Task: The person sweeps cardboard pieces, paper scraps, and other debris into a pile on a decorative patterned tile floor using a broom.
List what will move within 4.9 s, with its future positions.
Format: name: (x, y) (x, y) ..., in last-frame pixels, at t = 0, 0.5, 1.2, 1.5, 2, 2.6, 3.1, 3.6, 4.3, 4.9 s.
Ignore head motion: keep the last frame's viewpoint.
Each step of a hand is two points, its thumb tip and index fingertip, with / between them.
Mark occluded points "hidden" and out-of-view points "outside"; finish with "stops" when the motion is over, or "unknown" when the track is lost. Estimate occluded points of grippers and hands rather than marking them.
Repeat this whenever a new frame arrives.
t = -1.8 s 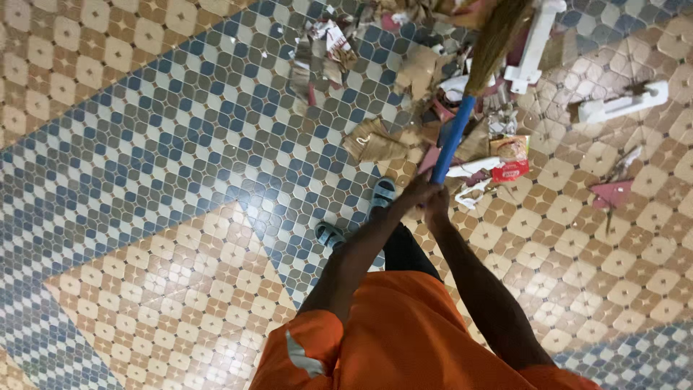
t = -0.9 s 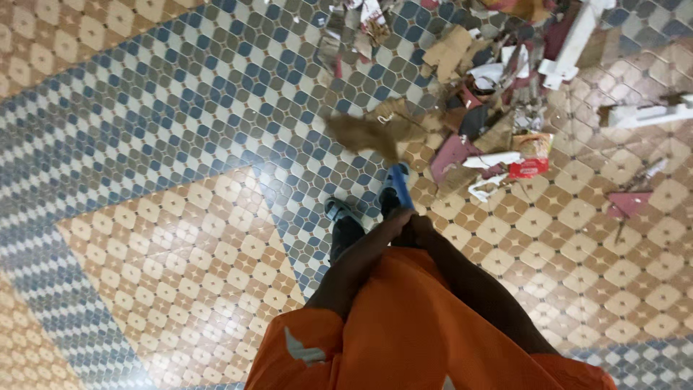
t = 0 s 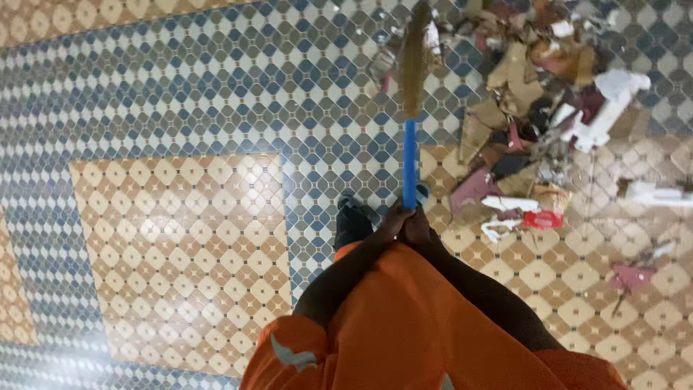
grass broom with blue handle: (410, 117) (265, 170) (331, 116) (300, 118) (372, 105) (524, 51) (422, 15) (325, 71) outside (260, 14)
white and maroon printed wrapper: (432, 39) (432, 39) (360, 32) (453, 15) (453, 15) (453, 15) (453, 15) (453, 15) outside outside
left hand: (420, 203)/(415, 187) (310, 196)/(309, 190) (328, 182)/(334, 170) (326, 174)/(326, 168) (395, 145)/(393, 146) (470, 123)/(471, 109) (424, 105)/(419, 93) (369, 98)/(368, 102) (337, 62)/(346, 52) (302, 41)/(306, 49)
right hand: (404, 206)/(406, 205) (314, 204)/(320, 201) (315, 180)/(314, 187) (319, 179)/(324, 185) (380, 152)/(376, 161) (459, 113)/(457, 115) (406, 105)/(402, 112) (357, 117)/(359, 125) (334, 73)/(329, 75) (297, 57)/(297, 63)

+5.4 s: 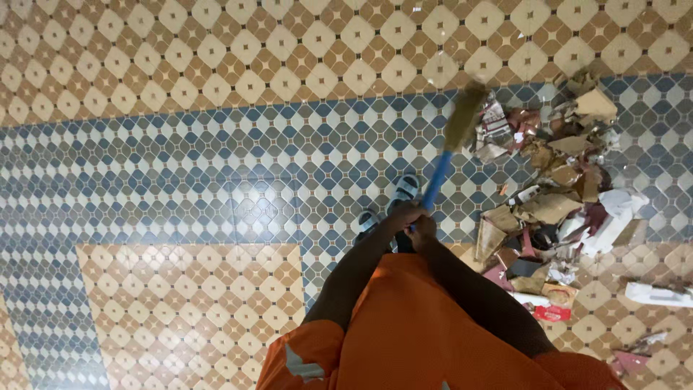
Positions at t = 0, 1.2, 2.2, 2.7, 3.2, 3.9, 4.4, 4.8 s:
grass broom with blue handle: (448, 151) (267, 146) (271, 97) (341, 98) (266, 49) (407, 9) outside outside
left hand: (430, 212)/(428, 208) (308, 168)/(314, 173) (310, 151)/(308, 150) (335, 153)/(335, 156) (299, 114)/(293, 106) (390, 57)/(385, 68) (378, 29)/(380, 19) (340, 1)/(340, 8)
right hand: (416, 207)/(412, 210) (310, 185)/(312, 188) (297, 166)/(302, 169) (322, 152)/(314, 158) (293, 116)/(291, 127) (383, 56)/(369, 60) (370, 30)/(359, 28) outside/(324, 8)

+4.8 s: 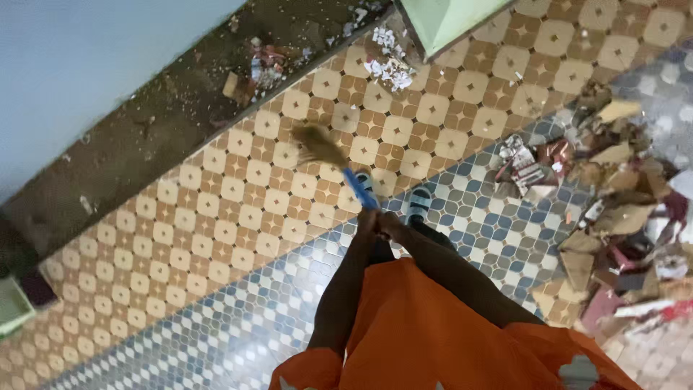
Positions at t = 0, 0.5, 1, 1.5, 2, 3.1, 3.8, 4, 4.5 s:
grass broom with blue handle: (344, 167) (420, 143) (341, 101) (328, 72) (394, 107) (423, 132) (337, 44) (353, 51) (400, 103)
bunch of small white paper scraps: (390, 67) (390, 67) (390, 67) (390, 67) (410, 31) (490, 79) (477, 113) stops
left hand: (377, 205)/(377, 206) (397, 202)/(401, 196) (351, 183)/(350, 169) (333, 118)/(334, 115) (367, 149)/(370, 148) (380, 172)/(379, 171) (317, 121)/(320, 110) (338, 102)/(340, 100) (358, 148)/(361, 146)
right hand: (370, 211)/(372, 227) (380, 197)/(375, 206) (337, 188)/(337, 185) (317, 122)/(314, 131) (356, 142)/(345, 147) (368, 163)/(360, 167) (302, 122)/(299, 119) (324, 103)/(315, 112) (339, 144)/(333, 144)

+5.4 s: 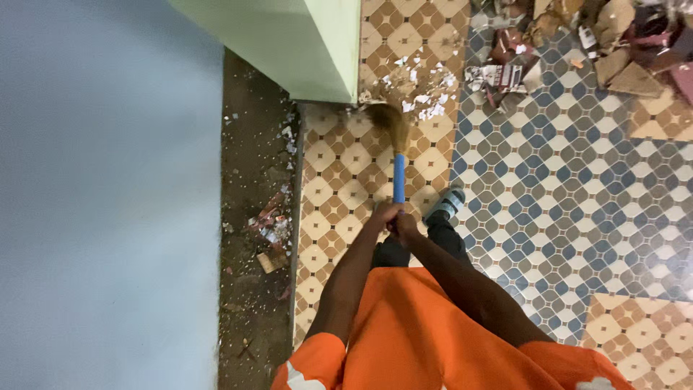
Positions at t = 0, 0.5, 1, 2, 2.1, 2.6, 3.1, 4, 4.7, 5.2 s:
grass broom with blue handle: (400, 154) (368, 177) (408, 150) (461, 141) (477, 124) (467, 140) (475, 162) (512, 68) (492, 37) (466, 120)
bunch of small white paper scraps: (422, 89) (422, 89) (422, 89) (422, 89) (422, 89) (422, 89) (422, 89) (422, 89) outside outside
left hand: (407, 201)/(407, 206) (411, 234)/(405, 233) (428, 205)/(424, 210) (504, 169)/(507, 174) (520, 160)/(523, 165) (535, 157)/(541, 162) (519, 168)/(524, 173) (591, 94)/(581, 106) (549, 81)/(539, 90) (527, 123)/(521, 131)
right hand: (396, 205)/(387, 216) (399, 244)/(394, 245) (412, 209)/(404, 218) (499, 193)/(497, 185) (511, 183)/(514, 178) (522, 189)/(523, 188) (522, 193)/(526, 194) (574, 116)/(581, 123) (542, 121)/(544, 117) (532, 146)/(543, 150)

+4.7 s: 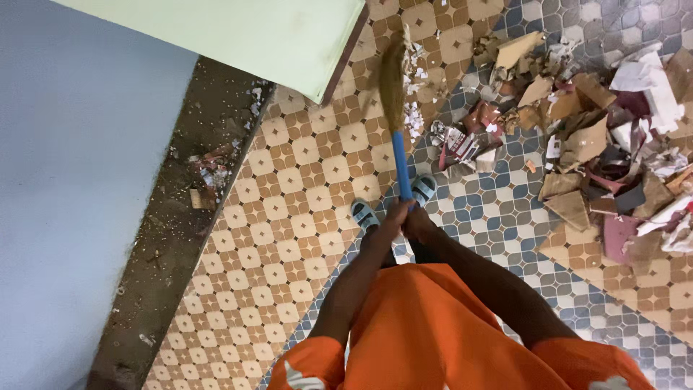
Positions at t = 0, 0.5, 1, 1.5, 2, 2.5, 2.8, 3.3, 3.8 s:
grass broom with blue handle: (396, 130) (345, 189) (408, 123) (407, 181) (455, 116) (425, 155) (451, 156) (479, 103) (416, 149)
bunch of small white paper scraps: (413, 85) (409, 85) (421, 73) (419, 77) (439, 51) (465, 56) (465, 56) (521, 34) outside
left hand: (416, 196)/(413, 195) (389, 218)/(386, 220) (428, 185)/(425, 183) (437, 212)/(432, 216) (463, 173)/(458, 177) (465, 214)/(461, 216) (471, 199)/(469, 205) (482, 189)/(473, 185) (440, 193)/(436, 200)
right hand: (395, 224)/(399, 222) (380, 239)/(387, 247) (414, 192)/(411, 200) (424, 227)/(426, 234) (444, 180)/(443, 192) (455, 230)/(455, 242) (459, 205)/(457, 220) (463, 201)/(459, 206) (427, 198)/(427, 207)

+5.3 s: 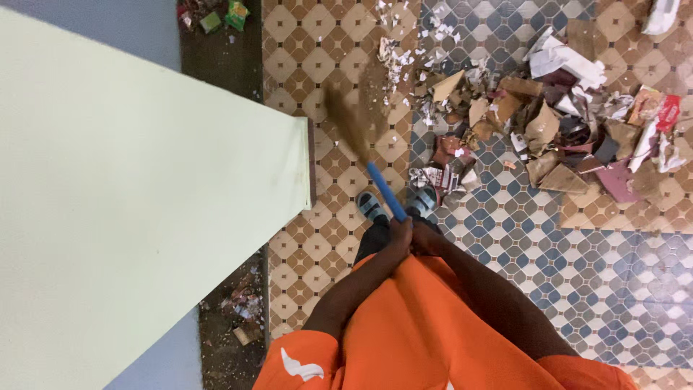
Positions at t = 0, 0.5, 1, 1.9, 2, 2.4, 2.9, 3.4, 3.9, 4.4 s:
grass broom with blue handle: (369, 163) (415, 153) (426, 158) (423, 104) (428, 110) (471, 183) (432, 311) (424, 214) (440, 115) (469, 139)
white and maroon printed wrapper: (439, 178) (439, 178) (439, 178) (439, 178) (439, 178) (439, 178) (439, 178) (439, 178) (495, 69) outside
light tan cardboard scrap: (446, 86) (446, 86) (446, 86) (446, 86) (446, 86) (446, 86) (446, 86) (446, 86) (507, 44) outside
left hand: (411, 213)/(407, 214) (440, 191)/(439, 194) (466, 191)/(465, 199) (428, 179)/(422, 185) (428, 188)/(421, 194) (417, 245)/(409, 241) (375, 301)/(369, 293) (384, 238)/(377, 233) (406, 175)/(401, 168) (417, 200)/(410, 190)
right hand: (403, 229)/(401, 233) (426, 207)/(427, 217) (460, 199)/(463, 212) (402, 190)/(401, 193) (400, 195)/(399, 199) (398, 244)/(394, 243) (385, 293)/(378, 290) (373, 223)/(367, 223) (377, 174)/(373, 176) (398, 192)/(396, 193)

